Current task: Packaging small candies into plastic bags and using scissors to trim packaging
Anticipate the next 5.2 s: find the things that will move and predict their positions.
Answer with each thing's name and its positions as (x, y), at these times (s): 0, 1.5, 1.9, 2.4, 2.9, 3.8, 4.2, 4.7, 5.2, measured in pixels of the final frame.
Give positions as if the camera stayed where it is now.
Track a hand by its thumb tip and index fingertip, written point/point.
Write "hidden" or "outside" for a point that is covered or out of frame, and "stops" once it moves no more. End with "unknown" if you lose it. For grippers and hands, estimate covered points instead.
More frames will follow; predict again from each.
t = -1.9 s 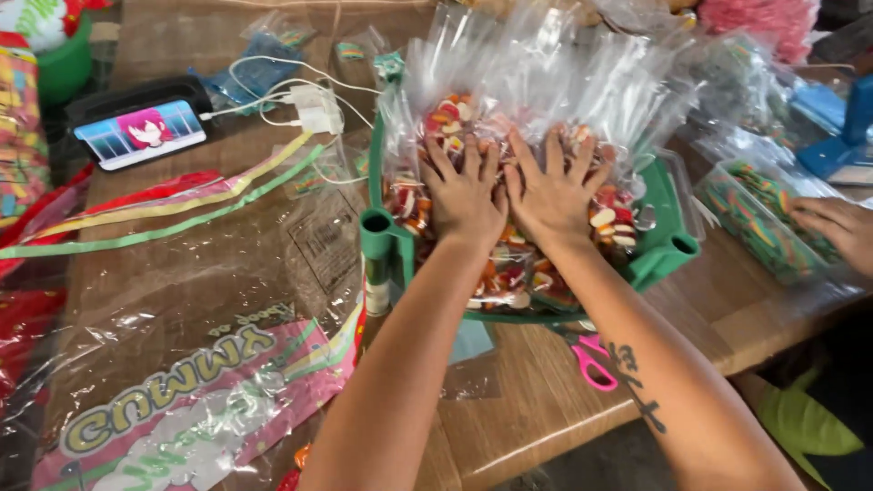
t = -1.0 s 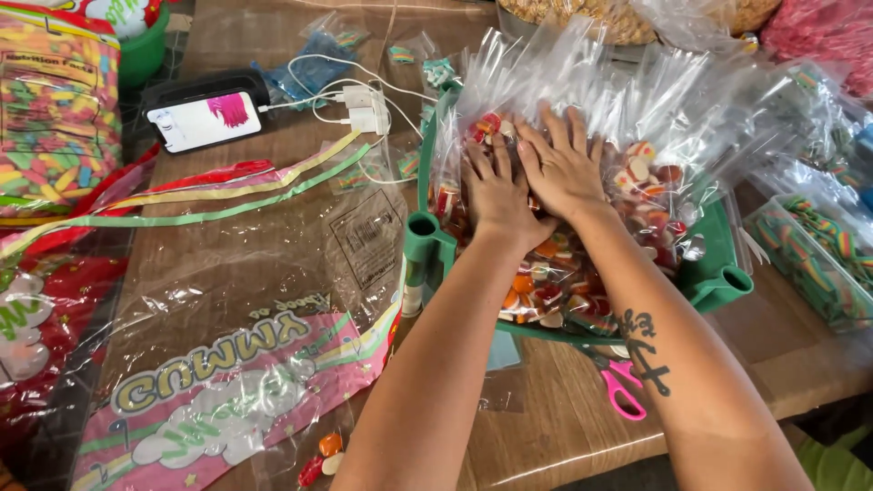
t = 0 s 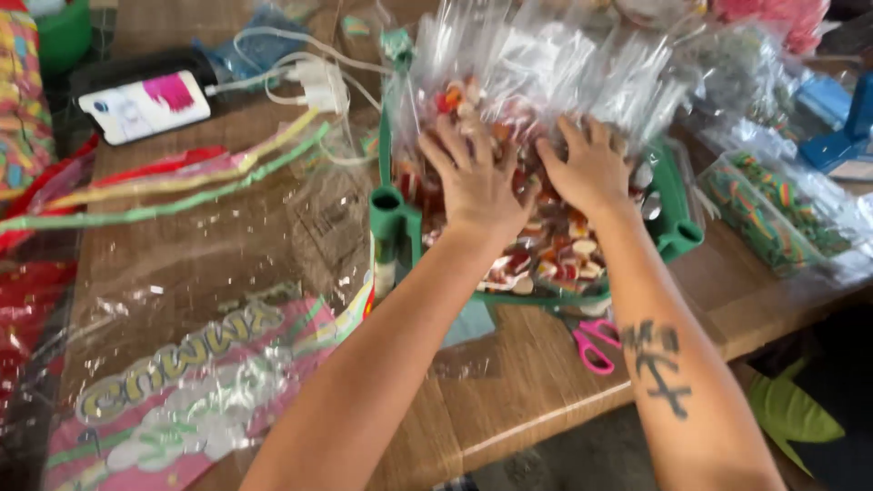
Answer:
left hand: (541, 188)/(509, 145) (516, 132)/(479, 111) (510, 131)/(481, 99) (510, 130)/(471, 118) (515, 137)/(487, 111) (527, 154)/(513, 99) (537, 144)/(501, 95) (527, 141)/(542, 93) (189, 432)/(193, 411)
right hand: (541, 145)/(560, 123) (519, 130)/(532, 113) (518, 121)/(545, 99) (517, 123)/(543, 123) (523, 137)/(546, 123) (508, 251)/(535, 186) (529, 321)/(550, 281) (542, 316)/(555, 292) (362, 434)/(365, 415)

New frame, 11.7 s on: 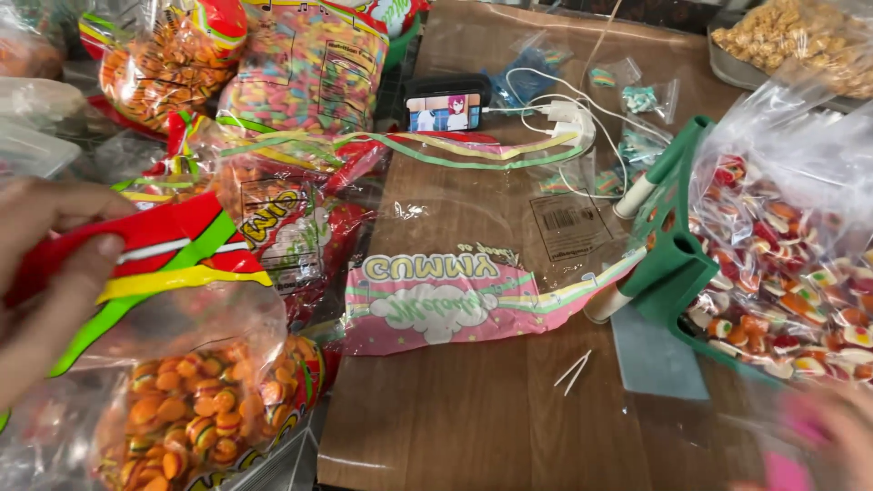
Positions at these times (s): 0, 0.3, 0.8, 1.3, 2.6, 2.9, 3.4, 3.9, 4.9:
pink-handled scissors: (794, 450) (382, 275) (321, 254) (298, 258) (223, 278) (218, 283) (167, 307) (159, 295) (86, 339)
large bag of orange burger gummies: (184, 382) (165, 393) (149, 396) (148, 395) (119, 393) (122, 394) (102, 412) (128, 394) (143, 394)
left hand: (112, 251)/(133, 217) (171, 249)/(164, 231) (217, 240)/(198, 221) (216, 256)/(212, 232) (72, 280)/(60, 252) (71, 277)/(65, 269) (91, 322)/(73, 239) (36, 310)/outside outside
right hand: (670, 462)/(713, 360) (403, 339)/(427, 265) (365, 286)/(389, 227) (341, 291)/(363, 219) (243, 286)/(257, 218) (243, 283)/(256, 221) (173, 301)/(193, 243) (174, 280)/(202, 225) (55, 363)/(114, 265)

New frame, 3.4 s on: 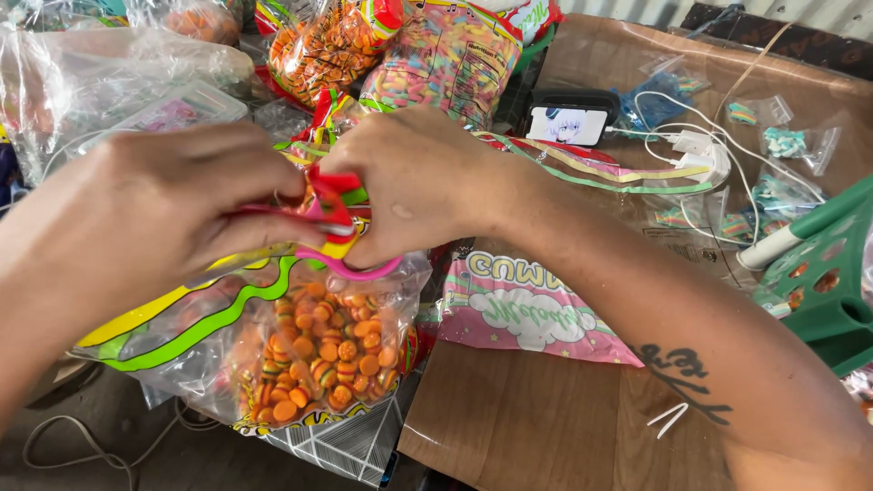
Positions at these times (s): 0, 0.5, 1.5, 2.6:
pink-handled scissors: (341, 259) (336, 247) (277, 270) (252, 237)
red strip of candy bag packaging: hidden hidden (200, 218) (278, 188)
left hand: (304, 257)/(303, 186) (251, 238)/(213, 213) (176, 246)/(132, 222) (244, 187)/(164, 173)
right hand: (346, 255)/(371, 208) (349, 237)/(380, 194) (255, 285)/(305, 214) (260, 244)/(278, 192)

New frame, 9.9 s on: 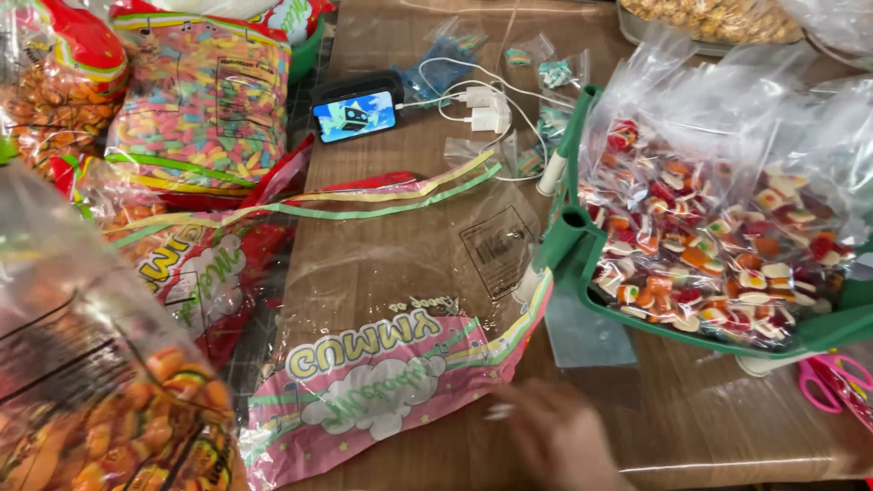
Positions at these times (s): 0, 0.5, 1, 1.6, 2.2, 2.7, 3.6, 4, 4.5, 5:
large bag of orange burger gummies: hidden (245, 338) (259, 352) (255, 362) (250, 374) (264, 381) (274, 367) (277, 291) (294, 281) (302, 261)
thin white sticks: (499, 412) (603, 377) stops
right hand: (515, 418)/(491, 389) (582, 394)/(586, 364) (407, 437)/(469, 316) (247, 363)/(318, 205) (240, 295)/(272, 297) (326, 360)/(332, 361) (354, 342)/(357, 345) (455, 287)/(448, 286) (412, 249)/(402, 250) (444, 223)/(478, 208)

